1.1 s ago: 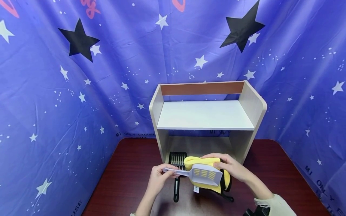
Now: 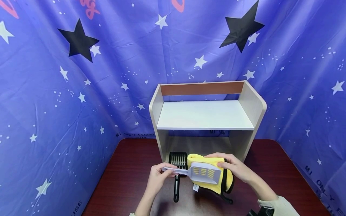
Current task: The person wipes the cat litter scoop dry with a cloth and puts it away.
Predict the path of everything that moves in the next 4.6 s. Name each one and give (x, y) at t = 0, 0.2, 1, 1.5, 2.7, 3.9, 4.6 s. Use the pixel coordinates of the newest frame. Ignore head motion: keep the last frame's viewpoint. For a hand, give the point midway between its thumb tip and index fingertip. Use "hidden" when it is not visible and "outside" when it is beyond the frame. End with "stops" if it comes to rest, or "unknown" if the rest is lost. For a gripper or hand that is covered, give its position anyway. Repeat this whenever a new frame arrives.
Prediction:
lavender litter scoop: (196, 172) (196, 172) (190, 168) (189, 167) (197, 177) (186, 162) (187, 156)
yellow cloth with black trim: (212, 169) (213, 169) (216, 172) (217, 170) (211, 169) (220, 169) (216, 167)
left hand: (178, 169) (177, 169) (173, 167) (172, 167) (177, 172) (169, 165) (171, 165)
right hand: (214, 161) (215, 161) (219, 161) (221, 163) (216, 166) (229, 162) (225, 160)

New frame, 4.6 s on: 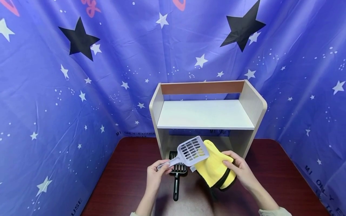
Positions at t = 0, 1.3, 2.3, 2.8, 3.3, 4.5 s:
lavender litter scoop: (187, 155) (196, 158) (195, 154) stops
yellow cloth with black trim: (216, 166) (216, 155) (213, 162) (211, 165) (208, 169) (215, 155)
left hand: (171, 164) (194, 173) (194, 170) stops
right hand: (225, 159) (223, 152) (219, 160) (217, 164) (213, 168) (222, 152)

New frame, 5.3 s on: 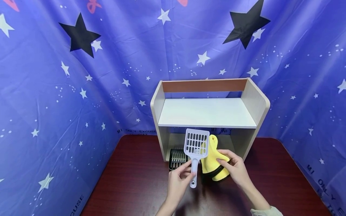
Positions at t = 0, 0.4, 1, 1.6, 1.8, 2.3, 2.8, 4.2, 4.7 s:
lavender litter scoop: (196, 152) (196, 151) (197, 151) (192, 148) (190, 147) (186, 139) (178, 125) (174, 109) (174, 110)
yellow cloth with black trim: (214, 160) (212, 164) (209, 171) (209, 169) (209, 169) (212, 171) (213, 172) stops
left hand: (196, 168) (196, 167) (198, 167) (193, 163) (191, 161) (187, 154) (180, 139) (175, 114) (169, 114)
right hand: (219, 157) (217, 161) (211, 167) (215, 166) (216, 166) (219, 167) (220, 168) stops

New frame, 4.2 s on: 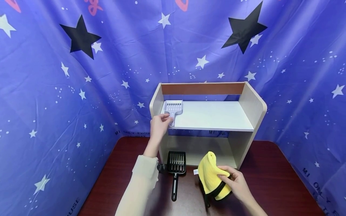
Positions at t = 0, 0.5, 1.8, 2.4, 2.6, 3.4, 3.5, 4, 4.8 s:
black litter scoop: (176, 170) (176, 170) (176, 170) (176, 163) (177, 163) (187, 155) (190, 154) (197, 164) (207, 162)
yellow cloth with black trim: (213, 176) (212, 176) (215, 177) (216, 178) (216, 178) (218, 183) (217, 184) (211, 175) (214, 177)
left hand: (174, 116) (168, 116) (171, 180) (179, 185) (178, 185) (178, 177) (179, 177) (185, 177) (191, 178)
right hand: (220, 173) (219, 172) (222, 173) (223, 174) (223, 174) (220, 175) (219, 175) (215, 162) (215, 162)

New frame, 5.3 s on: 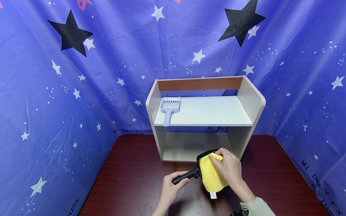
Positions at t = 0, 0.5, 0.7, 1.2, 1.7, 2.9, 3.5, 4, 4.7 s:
yellow cloth with black trim: (214, 173) (215, 172) (216, 171) (219, 168) (216, 167) (212, 169) (213, 170) (216, 170) (218, 167)
left hand: (191, 178) (189, 178) (188, 178) (183, 177) (182, 175) (188, 173) (192, 175) (191, 176) (186, 176)
right hand: (216, 158) (219, 157) (220, 157) (225, 156) (222, 157) (216, 158) (219, 157) (223, 156) (225, 156)

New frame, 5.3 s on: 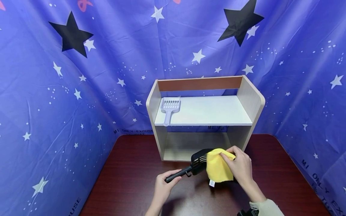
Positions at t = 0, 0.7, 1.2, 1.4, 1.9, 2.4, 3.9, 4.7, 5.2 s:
black litter scoop: (195, 166) (191, 165) (193, 171) (195, 174) (200, 178) (198, 179) (192, 168) (199, 174) (201, 176)
yellow cloth with black trim: (220, 166) (223, 164) (224, 162) (222, 162) (211, 164) (208, 166) (223, 169) (214, 163) (210, 163)
left hand: (183, 175) (178, 174) (178, 177) (179, 179) (183, 181) (182, 181) (176, 172) (182, 176) (183, 177)
right hand: (227, 155) (231, 154) (231, 154) (227, 155) (216, 161) (213, 167) (228, 161) (220, 157) (214, 160)

